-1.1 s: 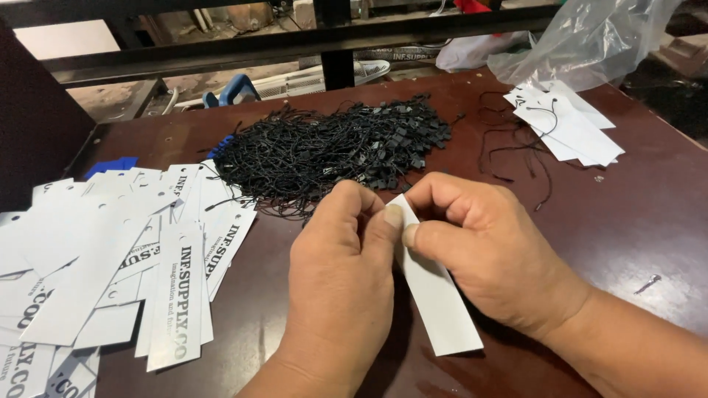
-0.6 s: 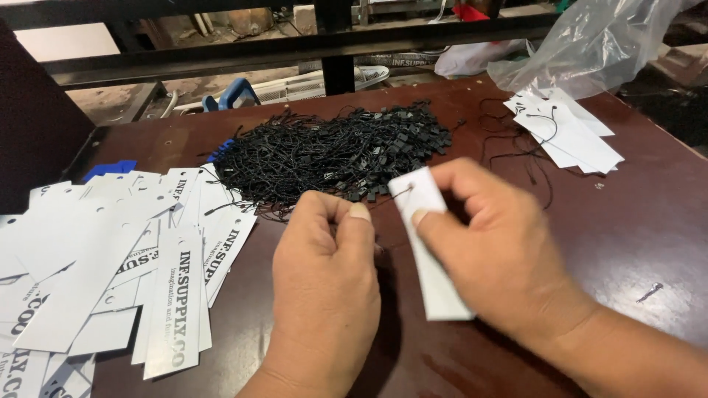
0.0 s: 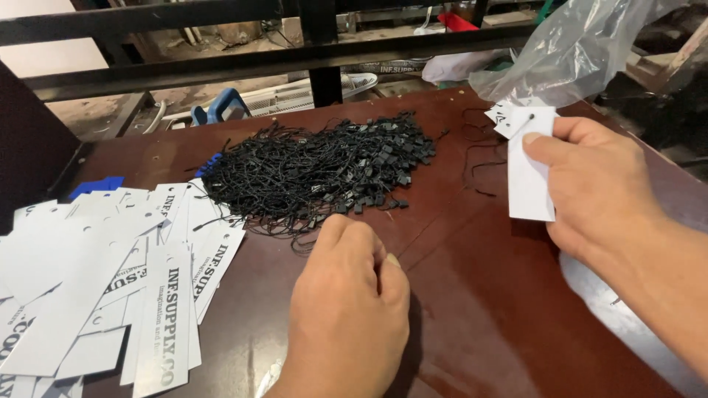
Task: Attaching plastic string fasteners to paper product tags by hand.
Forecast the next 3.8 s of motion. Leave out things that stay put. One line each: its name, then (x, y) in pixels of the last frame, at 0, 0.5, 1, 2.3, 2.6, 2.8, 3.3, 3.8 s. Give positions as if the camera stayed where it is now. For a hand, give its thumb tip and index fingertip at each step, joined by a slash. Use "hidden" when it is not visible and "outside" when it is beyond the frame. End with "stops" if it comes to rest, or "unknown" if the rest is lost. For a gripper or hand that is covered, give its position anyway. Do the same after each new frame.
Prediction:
white paper tag with black string: (531, 164) (565, 131) (525, 164) stops
black plastic string fastener: hidden hidden hidden (416, 175) (457, 149) (525, 117) (483, 169) (355, 225)
left hand: (383, 260)/(376, 274) (386, 251)/(381, 258) (371, 252)/(376, 257) (394, 193)/(402, 184) (379, 160)/(386, 161) (339, 159)/(363, 144) (308, 175)/(312, 190) (337, 216)/(351, 188)
right hand: (524, 136)/(529, 130) (580, 93)/(589, 84) (585, 127)/(594, 105) (415, 180)/(417, 186) (467, 138)/(476, 141) (546, 108)/(558, 106) (489, 145)/(491, 149) (356, 202)/(333, 177)

